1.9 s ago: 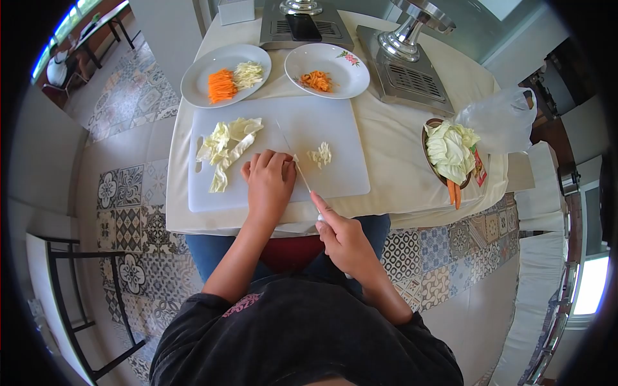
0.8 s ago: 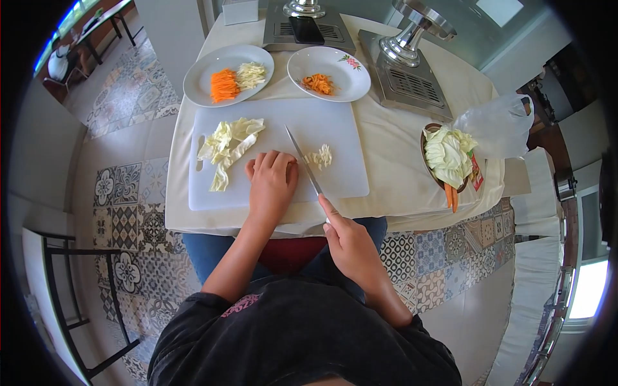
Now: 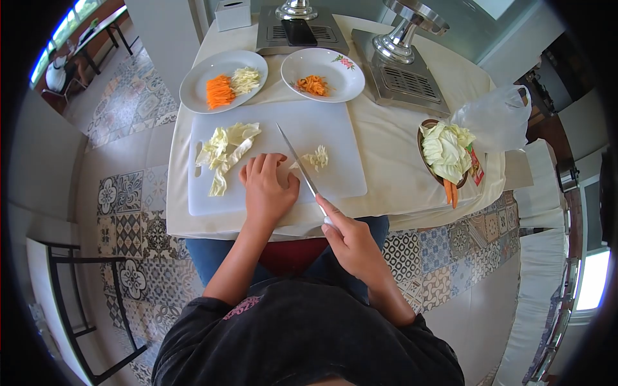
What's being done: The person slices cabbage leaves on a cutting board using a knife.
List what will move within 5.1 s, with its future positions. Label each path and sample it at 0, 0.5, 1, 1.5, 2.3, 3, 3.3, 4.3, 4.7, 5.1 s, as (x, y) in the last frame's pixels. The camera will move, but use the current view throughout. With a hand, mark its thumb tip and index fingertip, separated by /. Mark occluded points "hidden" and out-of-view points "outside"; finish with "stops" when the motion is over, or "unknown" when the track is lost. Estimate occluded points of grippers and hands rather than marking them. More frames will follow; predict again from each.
white-handled kitchen knife: (314, 190) (305, 194) (304, 190) (317, 189) (308, 190) (366, 189) (355, 203) (322, 159) (329, 159) (369, 177)
small pile of chopped cabbage: (317, 158) (317, 158) (317, 158) (317, 158) (317, 158) (317, 158) (318, 158) (293, 114) stops
left hand: (287, 174)/(285, 159) (288, 173)/(285, 172) (290, 173)/(286, 173) (291, 170)/(287, 169) (290, 171)/(289, 169) (303, 172)/(299, 158) (315, 172)/(310, 151) (292, 120)/(289, 109) (289, 116)/(285, 102) (286, 105)/(278, 106)
right hand: (325, 228)/(320, 194) (317, 230)/(313, 196) (312, 224)/(310, 191) (329, 225)/(324, 195) (315, 218)/(310, 187) (376, 208)/(367, 181) (362, 218)/(358, 191) (330, 164)/(323, 142) (335, 172)/(327, 147) (375, 196)/(370, 169)

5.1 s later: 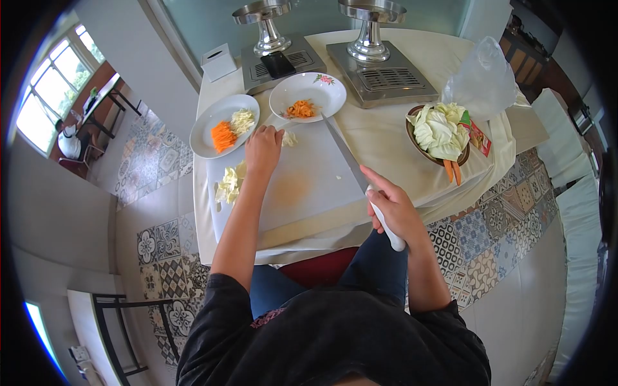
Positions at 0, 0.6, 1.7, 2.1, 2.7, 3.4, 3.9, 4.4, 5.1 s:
white-handled kitchen knife: (360, 178) (378, 220) (342, 200) (341, 197) (340, 198) (342, 205) (332, 208) (328, 202) (313, 203)
long cabbage leaf strip: (238, 203) (238, 203) (238, 203) (238, 203) (258, 196) (279, 202) (273, 191) stops
left hand: (280, 134)/(274, 137) (332, 183)/(329, 175) (247, 145)/(247, 149) (227, 196)/(221, 193) (261, 211)/(261, 205) (278, 204)/(274, 198) (286, 199)/(281, 187) (295, 199)/(294, 188) (297, 194)/(294, 186)
right hand: (369, 194)/(361, 170) (395, 236)/(384, 215) (351, 218)/(346, 192) (351, 217)/(347, 192) (350, 218)/(346, 193) (352, 227)/(348, 200) (345, 233)/(337, 206) (339, 223)/(332, 195) (327, 230)/(318, 202)

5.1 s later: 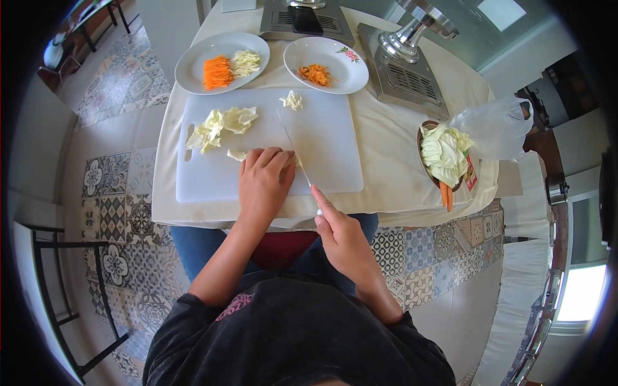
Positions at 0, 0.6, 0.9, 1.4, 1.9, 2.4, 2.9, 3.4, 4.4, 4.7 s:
white-handled kitchen knife: (310, 184) (311, 188) (314, 194) (324, 210) (313, 194) (327, 211) (326, 198) (315, 200) (312, 196) (317, 191)
right hand: (317, 219)/(316, 185) (318, 224)/(317, 189) (320, 228)/(319, 192) (334, 241)/(331, 209) (320, 229)/(319, 194) (340, 245)/(336, 213) (337, 235)/(333, 201) (327, 234)/(322, 201) (321, 231)/(318, 198) (327, 226)/(320, 195)

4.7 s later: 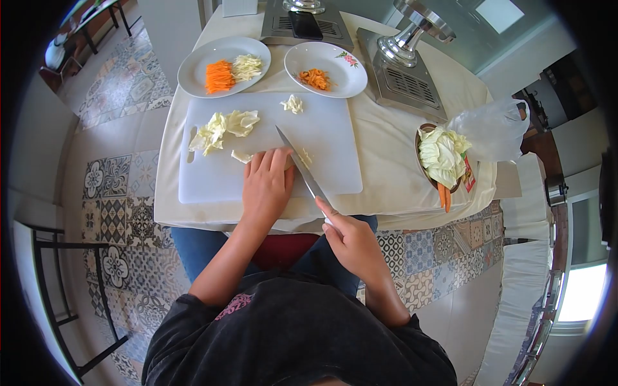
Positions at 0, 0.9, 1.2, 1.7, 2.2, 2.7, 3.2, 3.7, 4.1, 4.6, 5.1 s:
white-handled kitchen knife: (317, 192) (320, 192) (315, 197) (309, 193) (321, 211) (309, 193) (317, 190) (316, 188) (317, 189) (325, 187) (314, 186)
right hand: (327, 226)/(320, 196) (329, 225)/(324, 195) (323, 229)/(320, 197) (311, 224)/(311, 193) (334, 243)/(328, 213) (315, 225)/(314, 194) (325, 225)/(319, 193) (325, 223)/(320, 191) (328, 222)/(323, 191) (331, 220)/(330, 187) (316, 220)/(318, 185)

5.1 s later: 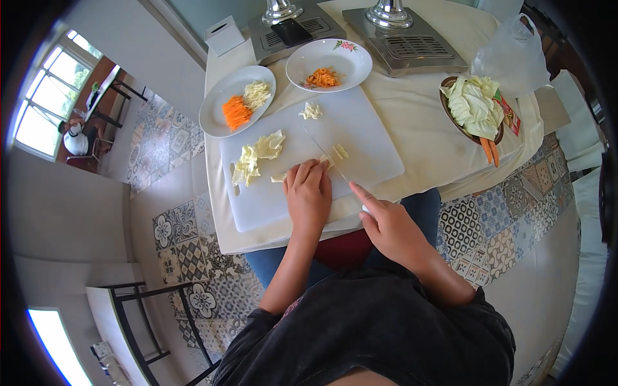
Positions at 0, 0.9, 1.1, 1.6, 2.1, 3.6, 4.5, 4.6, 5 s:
white-handled kitchen knife: (350, 183) (350, 192) (349, 189) (344, 181) (346, 176) (344, 176) (349, 180) (350, 179) (346, 170)
long cabbage leaf strip: (300, 171) (300, 172) (299, 172) (308, 164) (311, 161) stops
right hand: (361, 215)/(353, 181) (358, 229)/(355, 194) (358, 224)/(355, 189) (358, 215)/(350, 182) (361, 210)/(348, 180) (360, 210)/(347, 179) (366, 214)/(353, 183) (369, 215)/(355, 183) (365, 198)/(352, 171)

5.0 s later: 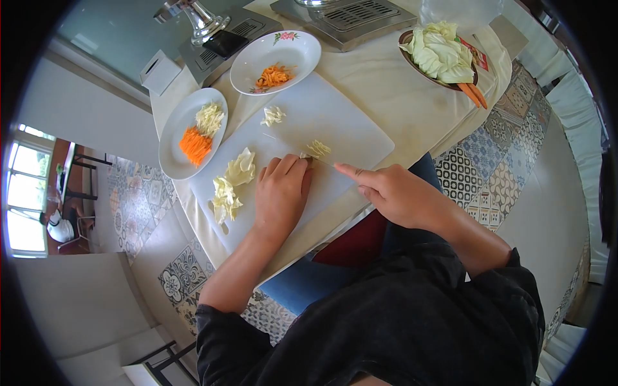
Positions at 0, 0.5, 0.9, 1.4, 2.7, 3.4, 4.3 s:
white-handled kitchen knife: (333, 166) (342, 172) (338, 172) (342, 167) (348, 175) (326, 169) (345, 175)
left hand: (308, 174)/(307, 167) (306, 172)/(303, 168) (305, 173)/(313, 153) (306, 172)/(300, 160) (307, 172)/(302, 168) (306, 173)/(301, 172) (306, 172)/(304, 167)
right hand: (365, 190)/(340, 165) (376, 198)/(350, 175) (371, 198)/(345, 177) (374, 195)/(348, 166) (381, 201)/(353, 173) (358, 195)/(332, 168) (379, 205)/(351, 175)

